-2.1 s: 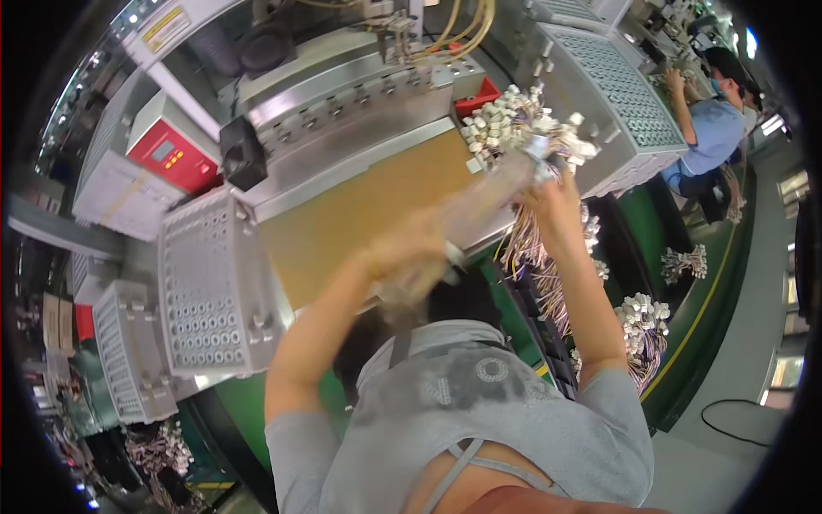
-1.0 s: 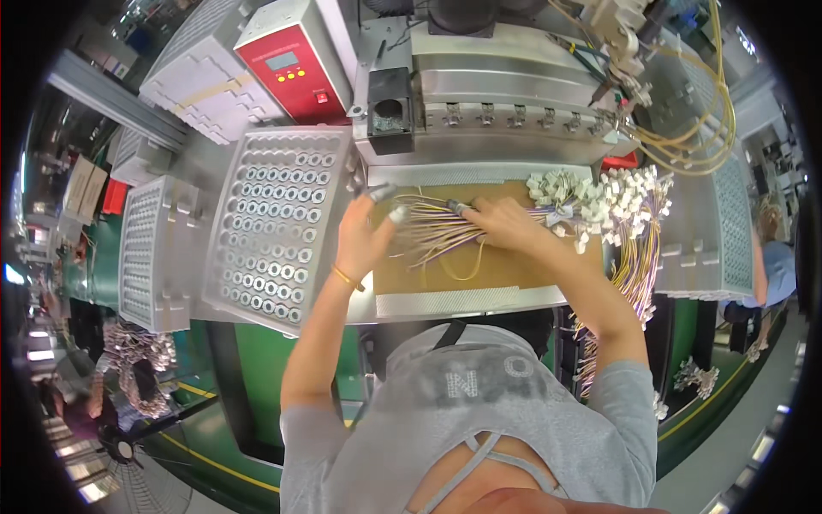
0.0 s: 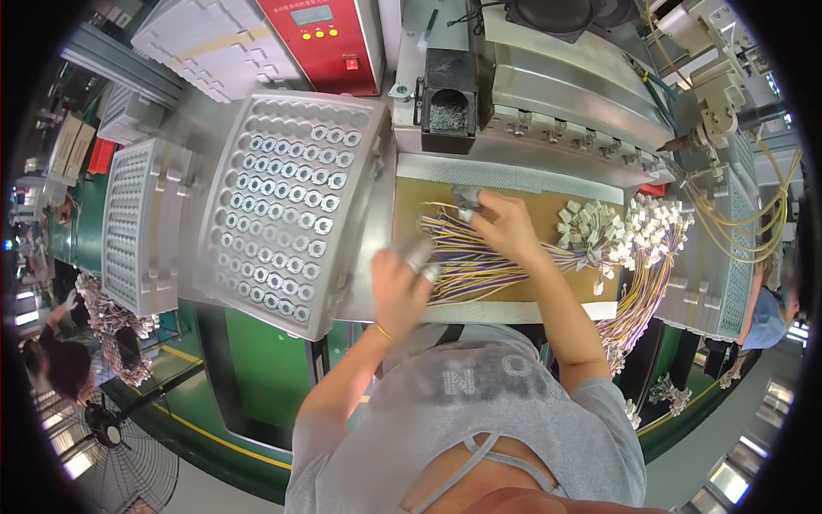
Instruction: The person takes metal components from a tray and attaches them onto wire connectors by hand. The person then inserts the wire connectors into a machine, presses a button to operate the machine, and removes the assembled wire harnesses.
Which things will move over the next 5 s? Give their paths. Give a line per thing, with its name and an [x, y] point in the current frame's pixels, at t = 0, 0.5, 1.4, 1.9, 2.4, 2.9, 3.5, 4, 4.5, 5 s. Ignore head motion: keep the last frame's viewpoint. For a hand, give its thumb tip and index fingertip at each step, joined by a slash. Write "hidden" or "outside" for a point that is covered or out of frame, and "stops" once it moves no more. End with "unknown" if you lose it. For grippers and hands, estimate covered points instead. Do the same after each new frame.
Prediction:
bundle of purple and yellow wires with white connectors: [520, 260] [520, 257] [550, 254] [550, 254] [550, 254] [550, 254] [525, 259] [516, 261] [524, 250] [524, 250]
small round metal component: [319, 132] [319, 132] [441, 218] [466, 229] [470, 233] [464, 223] [525, 143] [513, 125] [525, 126] [525, 126]
left hand: [441, 277]/[438, 248] [379, 180]/[375, 158] [439, 230]/[433, 199] [456, 246]/[454, 207] [459, 252]/[462, 215] [445, 214]/[453, 196] [447, 237]/[452, 220] [487, 232]/[491, 226] [408, 207]/[412, 193] [405, 208]/[406, 196]
right hand: [472, 216]/[465, 200] [474, 230]/[469, 222] [471, 227]/[465, 216] [485, 234]/[485, 230] [489, 238]/[493, 234] [473, 228]/[468, 224] [530, 158]/[527, 155] [520, 140]/[511, 141] [457, 230]/[468, 218] [441, 231]/[447, 222]

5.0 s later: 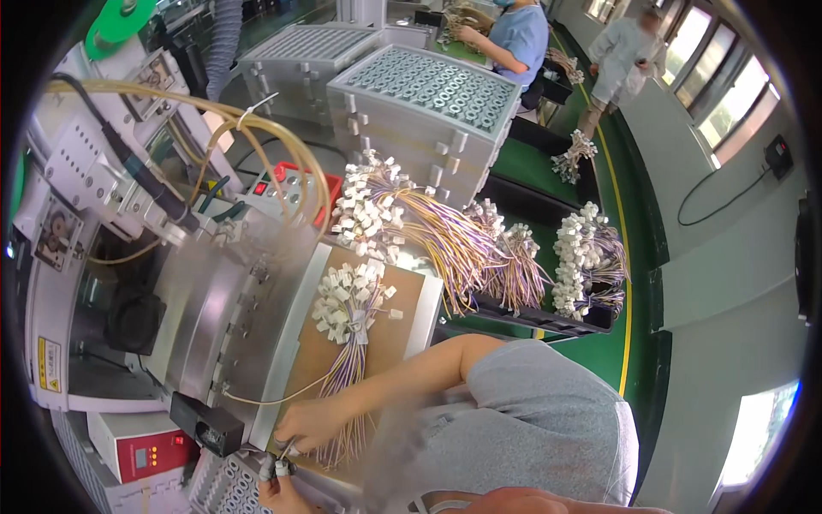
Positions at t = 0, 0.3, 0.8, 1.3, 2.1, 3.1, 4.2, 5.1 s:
bundle of purple and yellow wires with white connectors: [349, 366] [349, 366] [343, 381] [323, 395] [323, 395] [341, 374] [331, 403] [331, 389]
small round metal component: hidden hidden hidden [277, 449] [276, 446] [252, 367] [231, 362] [231, 362]
small round metal component: [232, 465] [232, 465] [232, 465] [232, 465] [232, 465] hidden hidden [292, 438]
left hand: [280, 465]/[274, 459] [270, 464]/[255, 456] [232, 468]/[221, 474] [295, 446]/[275, 436] [307, 439]/[278, 428] [314, 412]/[302, 400] [248, 455]/[241, 454] [305, 441]/[280, 429]
right hand: [300, 452]/[295, 445] [302, 439]/[298, 434] [308, 428]/[305, 424] [298, 424]/[294, 423] [298, 422]/[296, 419] [275, 356]/[274, 357] [307, 422]/[294, 422] [303, 423]/[302, 421]

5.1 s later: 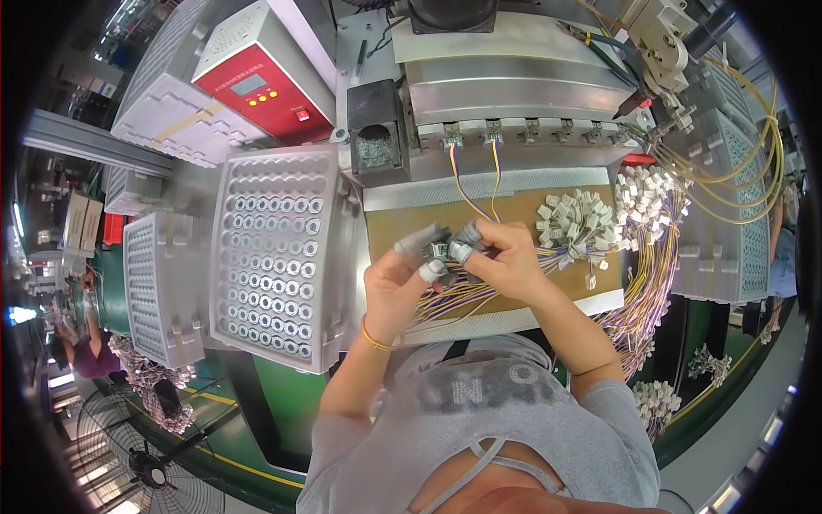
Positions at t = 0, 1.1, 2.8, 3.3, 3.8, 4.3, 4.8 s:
bundle of purple and yellow wires with white connectors: [529, 267] [533, 263] [492, 271] [478, 281] [515, 270] stops
small round metal component: [439, 249] [537, 148] [532, 137] stops
small round metal component: hidden hidden hidden hidden [400, 246] [427, 260] [464, 249]
left hand: [439, 264]/[432, 227] [477, 262]/[480, 247] [381, 263]/[387, 241] [244, 207]/[232, 207] [414, 259]/[408, 226] [434, 274]/[430, 239] [458, 252]/[465, 223]
right hand: [464, 252]/[464, 249] [550, 159]/[543, 161] [501, 259]/[498, 231] [455, 259]/[448, 254] [442, 251]/[443, 251] [456, 259]/[463, 260] [483, 245]/[475, 235]

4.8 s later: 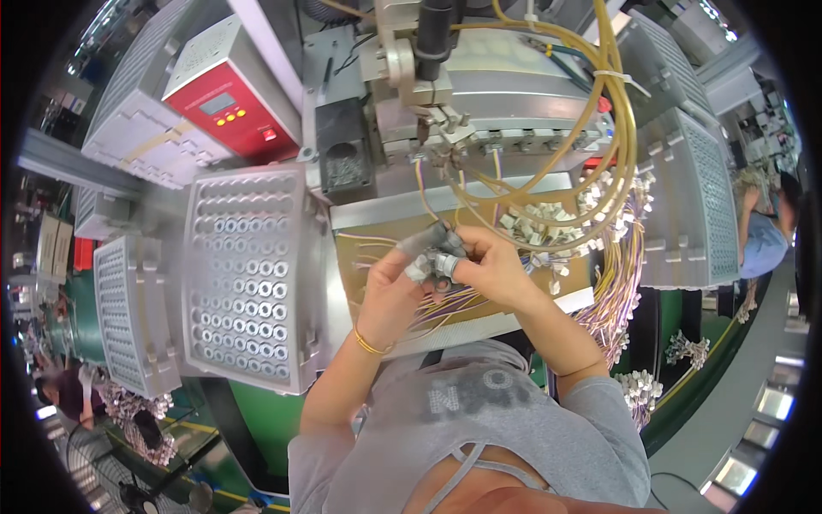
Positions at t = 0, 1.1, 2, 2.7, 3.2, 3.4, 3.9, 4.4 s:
small round metal component: [434, 261] [528, 143] [528, 143] [528, 143] [528, 143] [528, 143] [528, 143] hidden
small round metal component: hidden hidden hidden [418, 267] [434, 279] [427, 275] [437, 265] [570, 173]
left hand: [427, 264]/[432, 236] [322, 254]/[322, 235] [226, 235]/[216, 223] [420, 286]/[407, 244] [428, 290]/[425, 255] [419, 274]/[423, 256] [430, 264]/[439, 245] [443, 280]/[446, 263]
right hand: [451, 256]/[443, 246] [553, 193]/[550, 186] [426, 276]/[424, 267] [443, 272]/[442, 267] [449, 285]/[453, 280] [445, 284]/[454, 284] [457, 274]/[453, 269] [575, 176]/[572, 183]

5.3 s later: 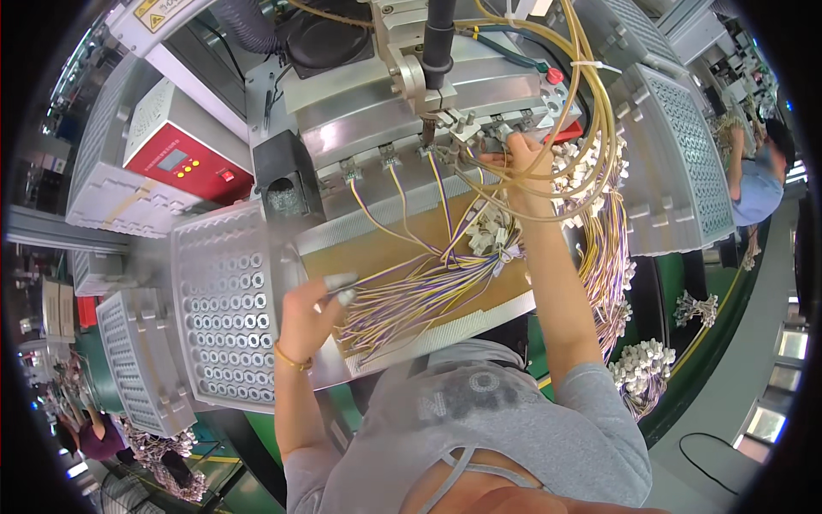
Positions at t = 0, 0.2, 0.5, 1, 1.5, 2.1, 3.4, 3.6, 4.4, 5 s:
small round metal component: hidden hidden hidden hidden [364, 279] [384, 290] [401, 275] [412, 270] [448, 268] [443, 281]
left hand: [349, 298]/[350, 279] [330, 302]/[325, 284] [334, 300]/[335, 281] [207, 275]/[193, 271] [366, 296]/[350, 259] [388, 304]/[375, 270] [389, 270]/[396, 254] [401, 265]/[411, 247] [451, 286]/[448, 239] [432, 290]/[438, 262]
right hand: [511, 135]/[505, 144] [519, 181]/[519, 183] [375, 297]/[362, 280] [388, 308]/[385, 299] [392, 281]/[389, 275] [406, 290]/[405, 281] [429, 278]/[434, 275] [432, 272]/[430, 265] [458, 265]/[458, 257] [457, 276]/[471, 275]

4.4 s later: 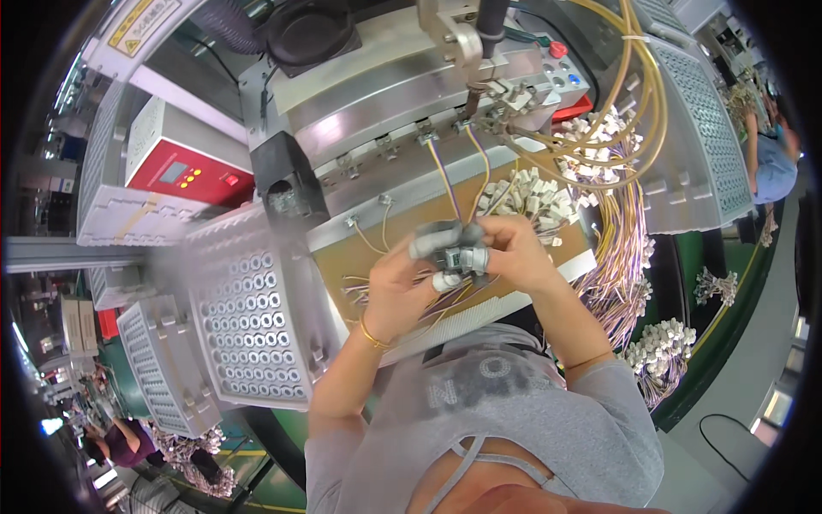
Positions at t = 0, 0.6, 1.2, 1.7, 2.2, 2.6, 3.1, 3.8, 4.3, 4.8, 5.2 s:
small round metal component: [453, 260] [447, 275] [450, 272] [440, 270] [439, 264] [442, 265] [440, 259] [453, 270] hidden hidden hidden
left hand: [457, 278]/[450, 230] [438, 284]/[440, 256] [443, 287]/[442, 255] [443, 290]/[434, 246] [442, 280]/[432, 242] [439, 278]/[433, 241] [439, 277]/[428, 236] [447, 279]/[440, 249] [412, 262]/[413, 248] [422, 256]/[423, 239] [448, 208]/[459, 189]
right hand: [463, 256]/[464, 247] [461, 268]/[476, 267] [466, 267]/[476, 267] [463, 260]/[471, 263] [465, 259]/[468, 257] [465, 258]/[470, 256] [465, 261]/[470, 259] [471, 264]/[481, 263] [559, 141]/[559, 128] [582, 96]/[585, 83] [496, 231]/[485, 210]

